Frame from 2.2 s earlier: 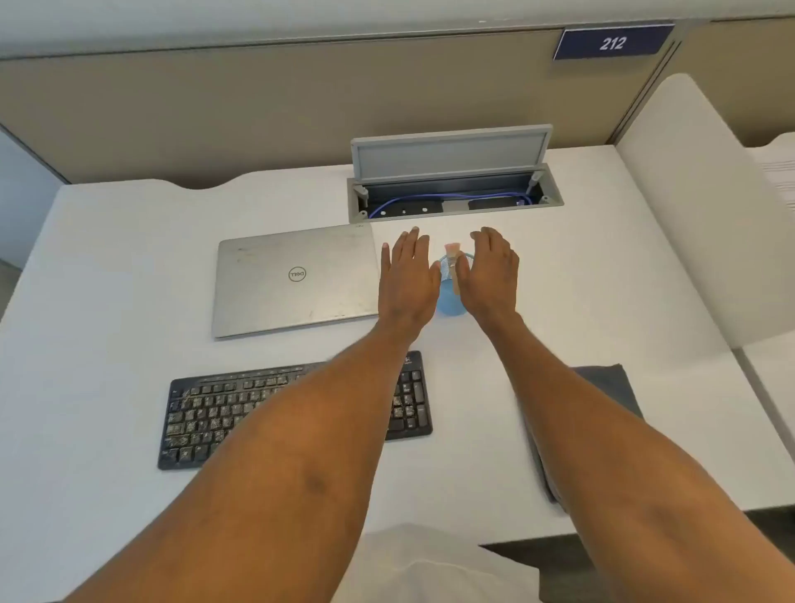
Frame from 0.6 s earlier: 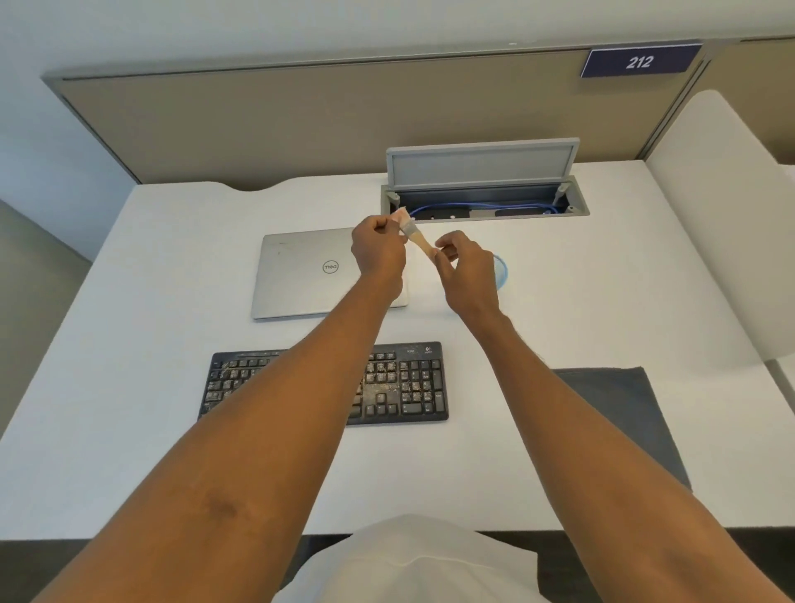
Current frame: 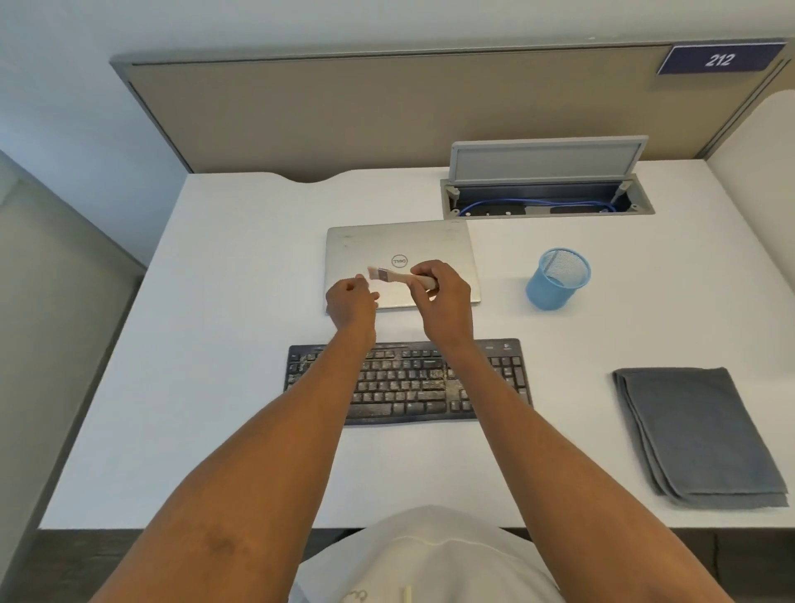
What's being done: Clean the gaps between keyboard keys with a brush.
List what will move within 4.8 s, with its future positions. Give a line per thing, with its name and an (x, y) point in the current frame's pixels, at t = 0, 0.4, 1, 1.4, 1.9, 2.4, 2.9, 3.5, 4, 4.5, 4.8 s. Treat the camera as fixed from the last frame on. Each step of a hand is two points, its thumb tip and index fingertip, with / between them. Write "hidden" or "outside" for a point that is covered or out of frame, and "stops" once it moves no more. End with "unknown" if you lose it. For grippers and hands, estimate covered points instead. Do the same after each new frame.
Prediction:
small wooden-handled brush: (400, 277) (353, 297) (305, 324) (286, 327) (284, 339) (291, 346) (292, 345) (304, 328) (313, 335) (315, 329) (304, 332)
left hand: (358, 280)/(366, 282) (274, 323)/(272, 307) (270, 351)/(275, 325) stops
right hand: (414, 281)/(415, 274) (363, 296)/(362, 288) (314, 319)/(308, 320) (291, 321)/(288, 325) (289, 330)/(280, 335) (294, 336)/(290, 345) (301, 332)/(295, 339) (315, 329)/(305, 331) (319, 329)/(319, 332) (321, 324)/(315, 330) (317, 333)/(302, 331)

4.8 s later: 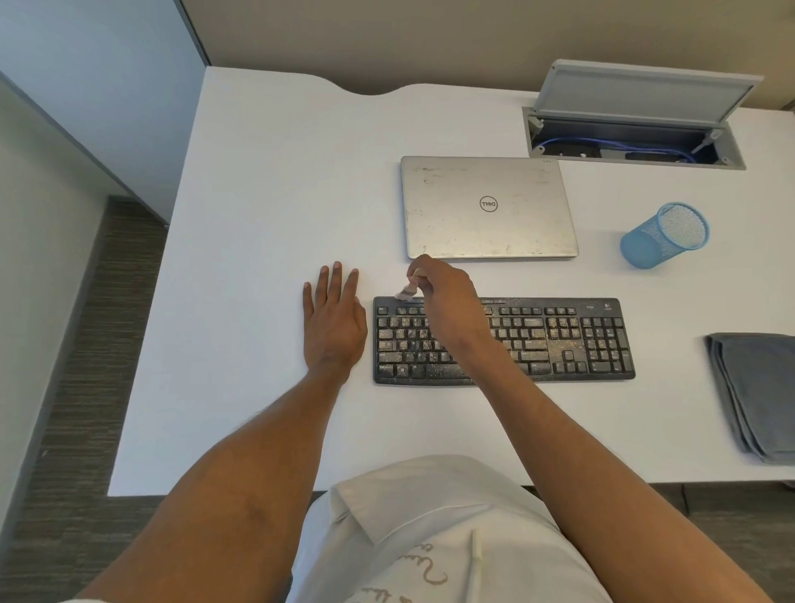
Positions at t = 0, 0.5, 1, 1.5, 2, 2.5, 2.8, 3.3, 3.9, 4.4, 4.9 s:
small wooden-handled brush: (412, 285) (409, 289) (409, 292) (402, 289) (403, 295) (399, 300) (399, 311) (397, 310) (393, 316) (392, 317) (383, 302)
right hand: (432, 287)/(414, 284) (432, 288)/(417, 289) (422, 284)/(414, 293) (414, 278)/(411, 292) (415, 285)/(413, 305) (408, 288)/(411, 310) (405, 298)/(411, 317) (405, 301)/(410, 320) (401, 296)/(401, 314) (398, 298)/(402, 317) (395, 296)/(389, 304)

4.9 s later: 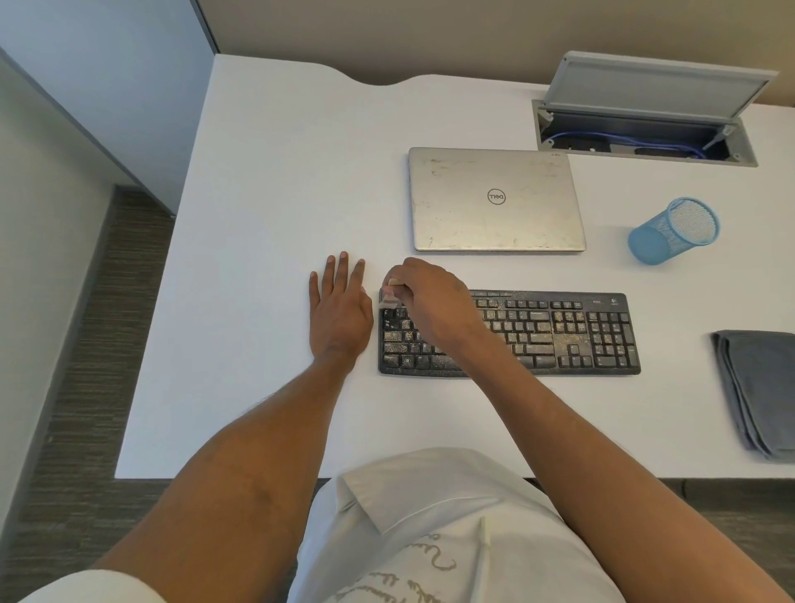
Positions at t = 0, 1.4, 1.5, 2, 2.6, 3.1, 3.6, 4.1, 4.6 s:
small wooden-handled brush: (390, 291) (405, 283) (404, 289) (407, 285) (416, 285) stops
right hand: (402, 285)/(396, 294) (413, 267)/(406, 278) (413, 271)/(405, 281) (422, 270)/(412, 280) (433, 273)/(419, 279) (430, 271)/(419, 278) (435, 268)/(424, 277) (439, 275)/(423, 281) (437, 276)/(423, 285)

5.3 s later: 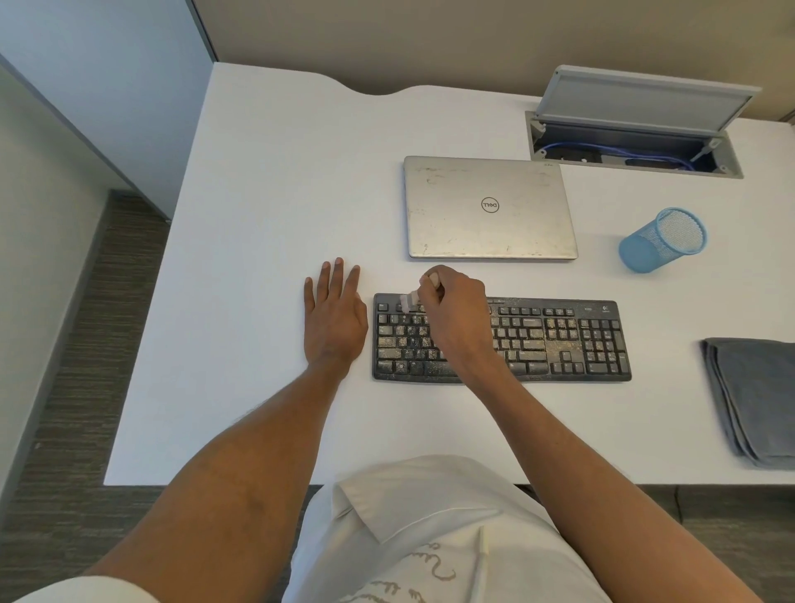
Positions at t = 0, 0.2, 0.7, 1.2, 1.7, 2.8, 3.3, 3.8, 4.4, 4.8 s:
small wooden-handled brush: (420, 292) (411, 302) (408, 311) (402, 317) (393, 315) (408, 314) (401, 315) (398, 313) (395, 312) (385, 324)
right hand: (434, 284)/(432, 304) (423, 290)/(422, 310) (421, 297)/(423, 317) (414, 303)/(414, 324) (403, 302)/(406, 323) (419, 299)/(410, 306) (416, 298)/(405, 306) (414, 304)/(400, 309) (408, 302)/(398, 309) (391, 306)/(397, 326)

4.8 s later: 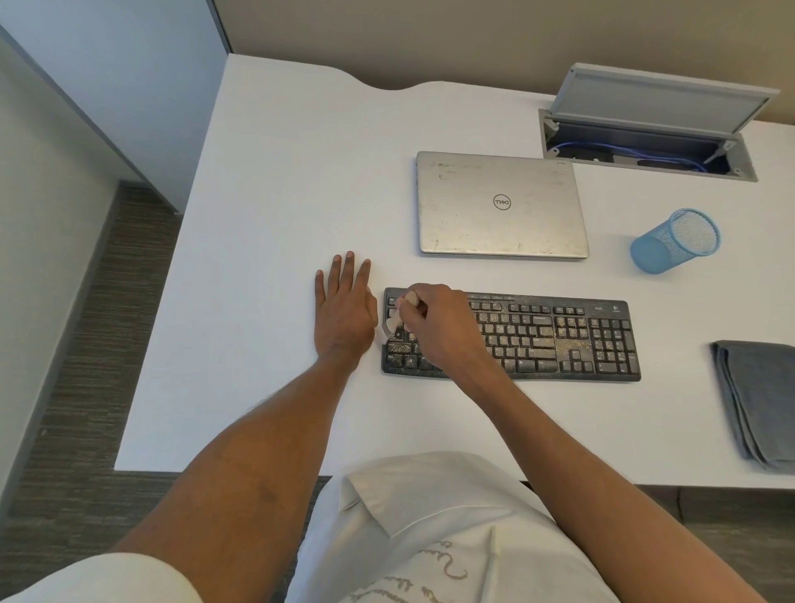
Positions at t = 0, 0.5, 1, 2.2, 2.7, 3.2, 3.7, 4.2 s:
small wooden-handled brush: (397, 317) (409, 319) (428, 320) (431, 315) (429, 321) (420, 332) (419, 333) (432, 334)
right hand: (404, 300)/(410, 320) (417, 300)/(423, 322) (435, 295)/(438, 316) (446, 297)/(434, 304) (439, 299)/(435, 316) (429, 314)/(427, 332) (428, 315)/(428, 332) (440, 317)/(438, 335)

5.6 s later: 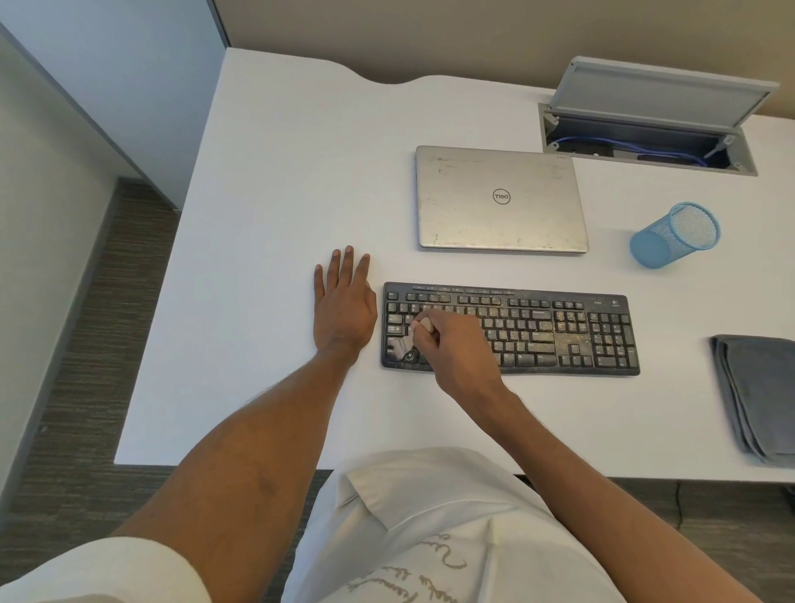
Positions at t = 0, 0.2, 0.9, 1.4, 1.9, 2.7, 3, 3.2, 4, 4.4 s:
small wooden-handled brush: (411, 338) (405, 322) (419, 330) (409, 327) (398, 316) (418, 358) (412, 348) (422, 352) (427, 359) (442, 364)
right hand: (421, 323)/(418, 342) (416, 312)/(410, 325) (430, 313)/(427, 331) (421, 324)/(405, 322) (408, 309)/(405, 322) (428, 344)/(432, 362) (423, 339)/(417, 346) (432, 344)/(427, 355) (433, 351)/(436, 365) (447, 353)/(451, 369)

